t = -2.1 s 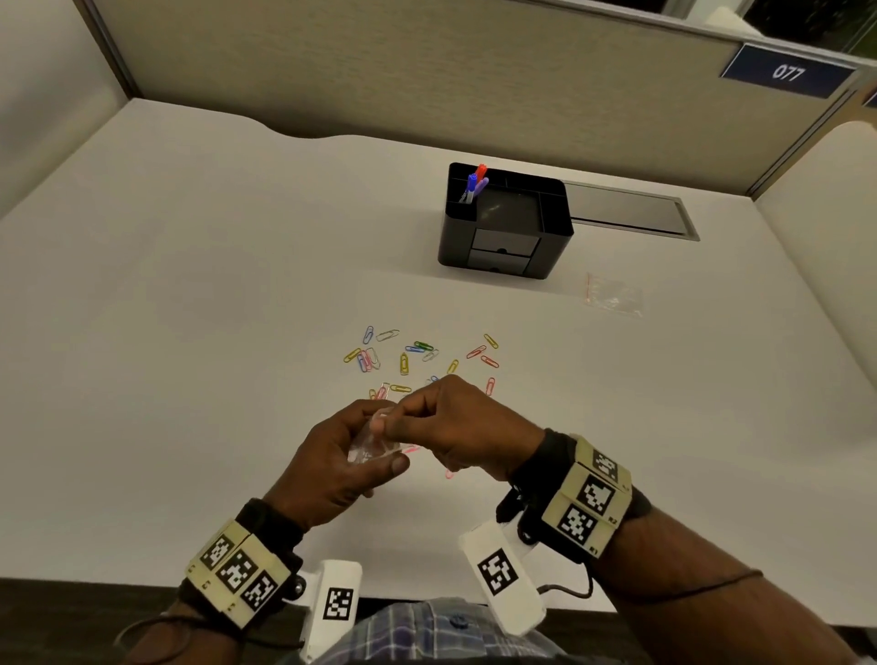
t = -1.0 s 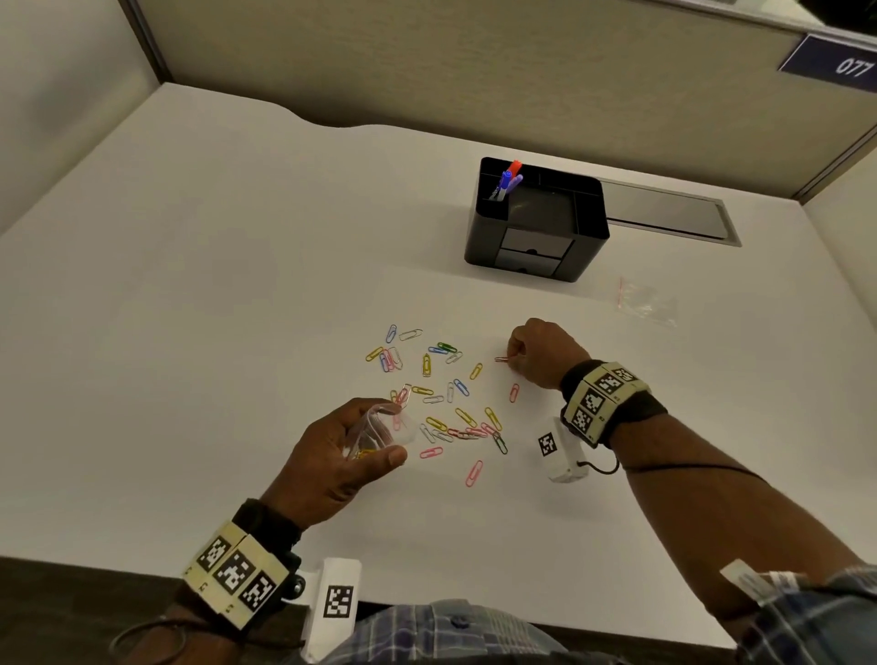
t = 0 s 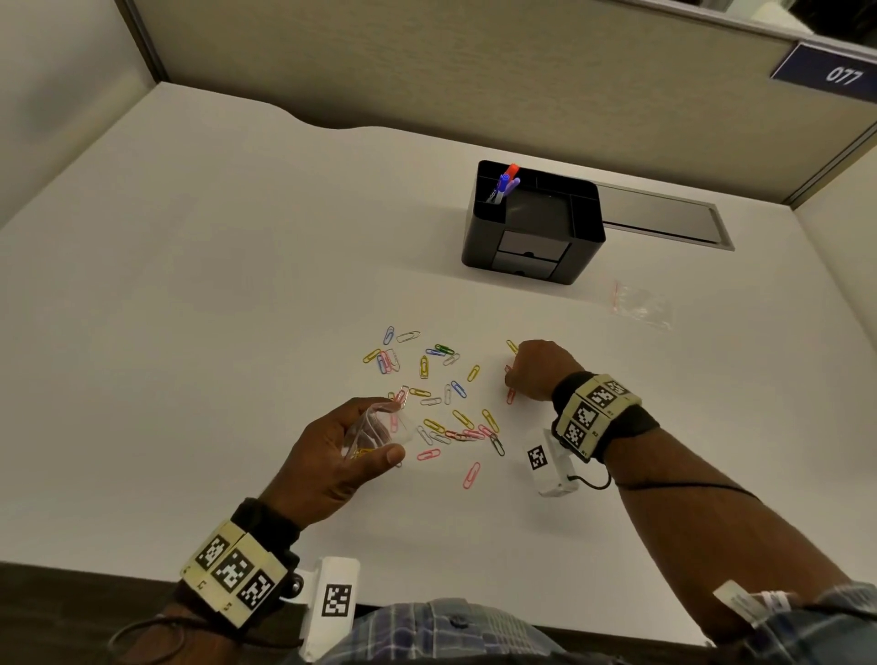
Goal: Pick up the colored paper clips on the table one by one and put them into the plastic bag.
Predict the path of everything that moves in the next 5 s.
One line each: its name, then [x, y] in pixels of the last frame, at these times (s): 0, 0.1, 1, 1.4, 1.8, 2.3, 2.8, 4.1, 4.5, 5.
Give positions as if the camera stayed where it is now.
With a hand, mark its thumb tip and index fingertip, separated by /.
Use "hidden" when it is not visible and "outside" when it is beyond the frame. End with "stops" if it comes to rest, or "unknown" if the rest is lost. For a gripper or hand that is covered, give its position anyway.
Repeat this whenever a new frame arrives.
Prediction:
small clear plastic bag: [377, 432] [376, 431] [382, 433] [387, 437] [387, 445] [382, 443] [387, 450] [398, 451] [392, 450] [385, 445]
pink paper clip: [510, 396] [510, 396] [510, 401] [471, 416] [407, 433] hidden hidden hidden hidden hidden
yellow paper clip: [462, 418] [462, 418] [462, 418] [462, 418] [462, 418] [462, 418] [462, 418] [439, 412] hidden hidden
left hand: [403, 447]/[401, 402] [403, 447]/[399, 403] [407, 453]/[406, 403] [415, 459]/[411, 407] [425, 468]/[419, 418] [414, 459]/[407, 421] [418, 463]/[410, 427] [431, 466]/[421, 429] [432, 463]/[415, 427] [416, 463]/[409, 424]
right hand: [507, 369]/[521, 364] [508, 373]/[517, 363] [514, 394]/[519, 389] [468, 412]/[474, 413] [404, 436]/[399, 425] [489, 387]/[486, 388] [463, 437]/[486, 413] [436, 422]/[443, 405] [435, 409]/[433, 412] [467, 468]/[483, 426]

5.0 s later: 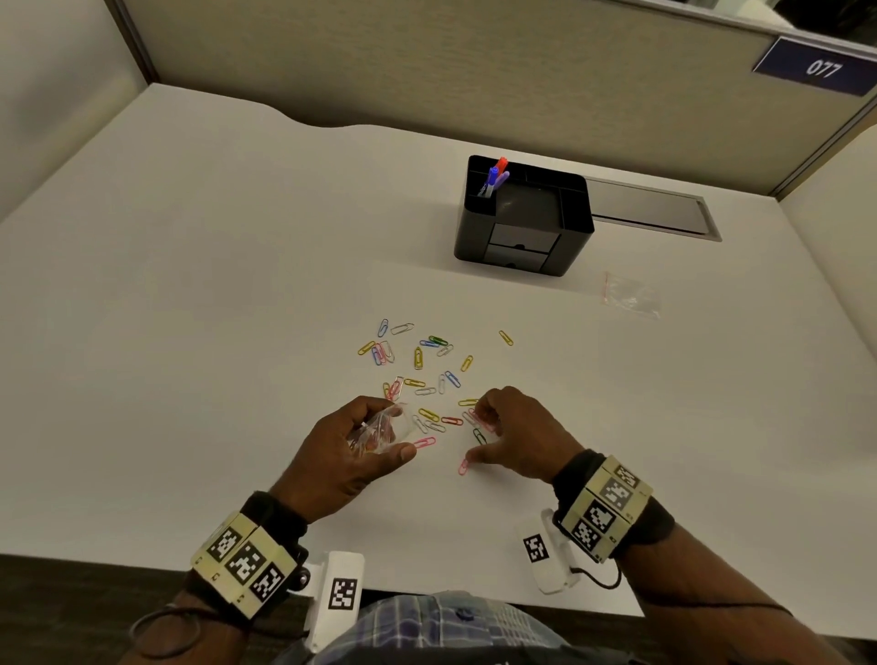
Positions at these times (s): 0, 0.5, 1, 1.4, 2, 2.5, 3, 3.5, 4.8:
pink paper clip: [465, 463] [470, 446] [468, 448] hidden hidden hidden hidden hidden hidden
left hand: [410, 447]/[403, 410] [417, 442]/[403, 406] [422, 449]/[405, 408] [421, 458]/[411, 420] [427, 464]/[412, 414] [423, 459]/[413, 413] [415, 452]/[407, 411] stops
right hand: [461, 454]/[477, 414] [462, 454]/[461, 430] [471, 448]/[468, 441] [470, 421]/[474, 414] [421, 433]/[418, 427] [405, 438]/[396, 431] [489, 441]/[494, 432] [458, 428]/[459, 416] [451, 428]/[457, 414]

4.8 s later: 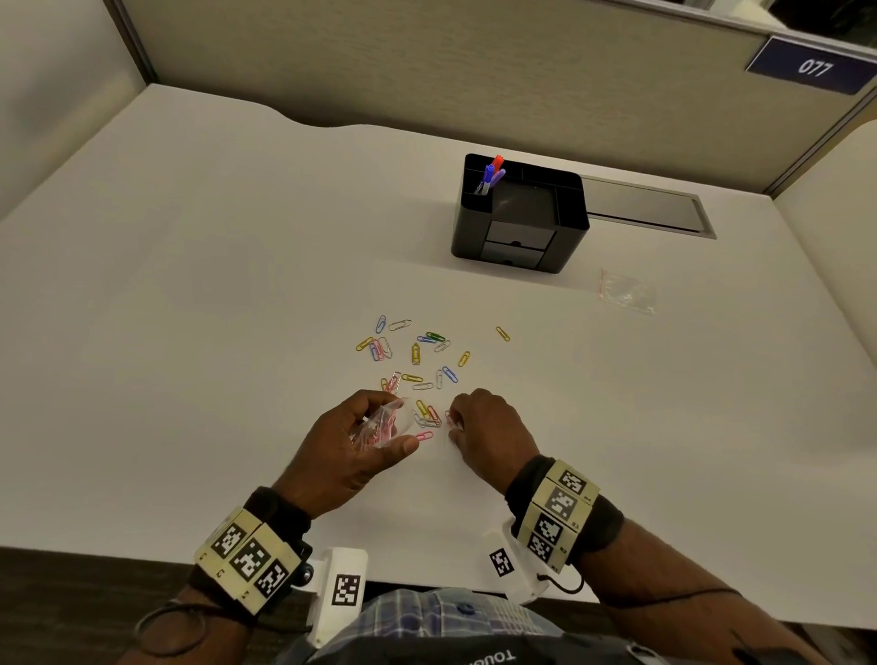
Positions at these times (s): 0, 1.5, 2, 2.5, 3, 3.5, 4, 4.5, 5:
small clear plastic bag: [385, 425] [388, 435] [385, 432] [393, 435] [394, 421] [381, 420] [370, 414] [365, 412] [375, 413]
left hand: [415, 440]/[406, 403] [426, 453]/[411, 413] [418, 455]/[410, 402] [430, 456]/[428, 406] [423, 428]/[434, 400] [410, 431]/[408, 406] [397, 426]/[397, 402] [392, 422]/[392, 400] [400, 430]/[398, 398]
right hand: [448, 422]/[454, 409] [434, 400]/[436, 394] [408, 434]/[407, 429] [400, 418]/[409, 440] [405, 390]/[404, 419] [479, 429]/[487, 406] [423, 417]/[440, 399] [428, 416]/[431, 404] [429, 389]/[432, 383]

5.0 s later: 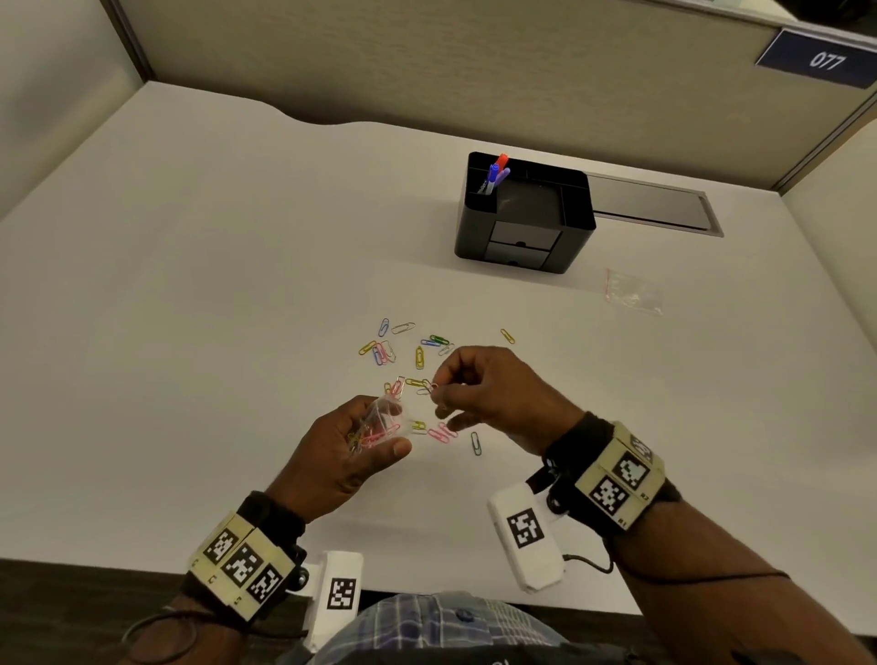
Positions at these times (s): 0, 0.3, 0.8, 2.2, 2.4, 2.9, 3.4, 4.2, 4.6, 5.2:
small clear plastic bag: [380, 424] [383, 428] [359, 416] [352, 421] [364, 419] [364, 421] [362, 429] [366, 436] [358, 432] [357, 427]
yellow paper clip: [507, 335] [507, 335] [507, 335] [507, 335] [507, 335] [507, 335] [507, 335] [507, 335] [507, 335] [474, 386]
yellow paper clip: [468, 362] [468, 362] [468, 362] [468, 362] [468, 362] [468, 362] [468, 362] [468, 362] [468, 362] [467, 386]
dark green paper clip: [476, 443] [476, 443] [476, 443] [476, 443] [462, 444] [454, 445] [440, 425] hidden hidden hidden
left hand: [405, 442]/[402, 406] [417, 446]/[409, 413] [384, 433]/[381, 397] [381, 436]/[374, 397] [390, 434]/[382, 398] [390, 440]/[383, 400] [399, 449]/[385, 407] [404, 459]/[388, 414] [395, 456]/[381, 408] [389, 445]/[378, 404]
right hand: [434, 397]/[437, 391] [399, 421]/[398, 414] [482, 405]/[487, 405] [473, 413]/[475, 409] [470, 443]/[473, 438] [458, 441]/[470, 431] [441, 436]/[450, 431] [457, 378]/[456, 373] [524, 339]/[520, 328] [466, 392]/[456, 374]

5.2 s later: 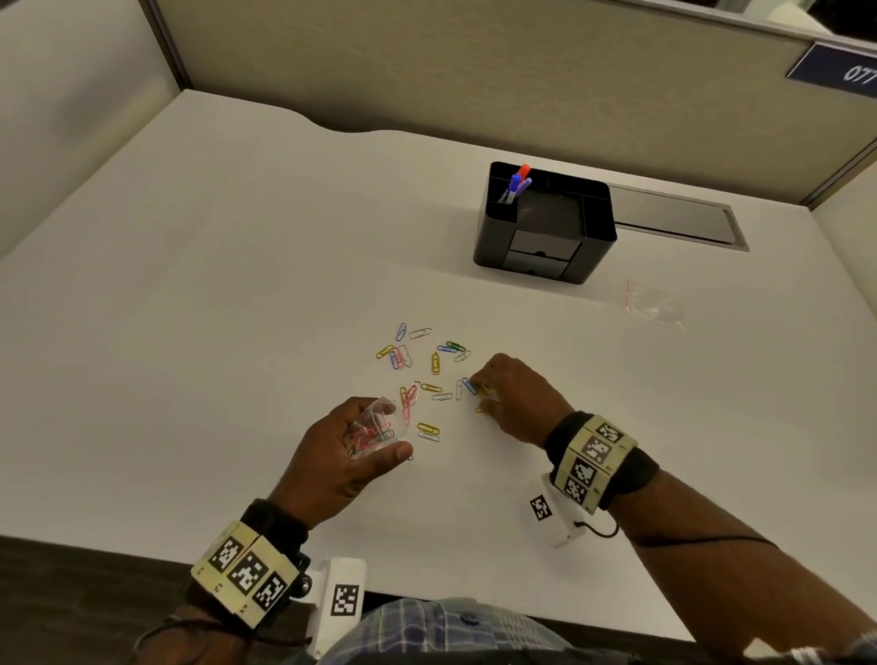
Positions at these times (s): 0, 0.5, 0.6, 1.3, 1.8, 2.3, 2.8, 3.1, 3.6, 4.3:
small clear plastic bag: [374, 429] [382, 428] [383, 430] [380, 430] [377, 429] [394, 436] [386, 437] [381, 431] [376, 436] [370, 436]
yellow paper clip: [489, 394] [490, 412] [486, 415] hidden hidden hidden hidden hidden hidden hidden
yellow paper clip: [482, 394] [487, 416] [485, 418] hidden hidden hidden hidden hidden hidden hidden
left hand: [405, 448]/[395, 407] [414, 449]/[402, 408] [415, 450]/[403, 409] [415, 454]/[399, 408] [408, 450]/[397, 407] [432, 459]/[414, 415] [420, 465]/[409, 416] [413, 455]/[401, 408] [408, 460]/[397, 411] [404, 457]/[392, 410]
right hand: [481, 399]/[471, 380] [490, 426]/[493, 406] [487, 425]/[491, 410] [486, 432]/[491, 422] [491, 438]/[493, 434] [440, 436]/[441, 425] [449, 402]/[446, 396] [517, 405]/[514, 405] [484, 441]/[491, 436] [488, 433]/[494, 432]

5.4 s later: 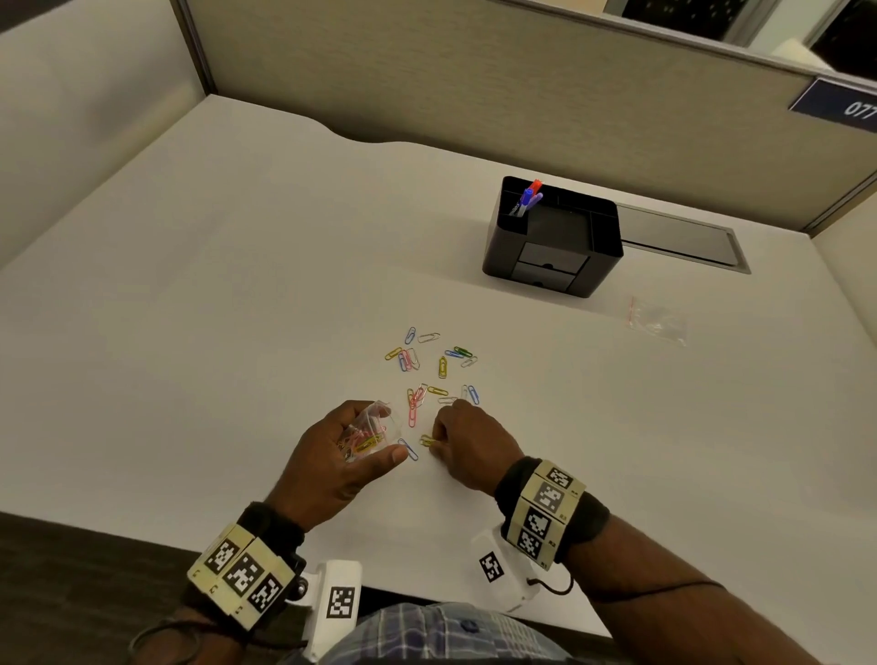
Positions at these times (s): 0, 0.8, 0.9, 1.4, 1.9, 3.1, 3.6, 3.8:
small clear plastic bag: [370, 432] [384, 437] [388, 438] [384, 438] [362, 423] [346, 420] stops
left hand: [400, 453]/[391, 412] [417, 463]/[401, 414] [422, 464]/[409, 418] [416, 464]/[403, 418] [396, 447]/[380, 400] [380, 439]/[365, 401] [375, 437]/[363, 398] [373, 438]/[361, 400]
right hand: [429, 439]/[438, 432] [433, 430]/[427, 425] [421, 432]/[415, 427] [414, 407]/[411, 399] [402, 448]/[422, 444] [463, 392]/[468, 392] [468, 343]/[467, 340] [453, 349]/[459, 345]

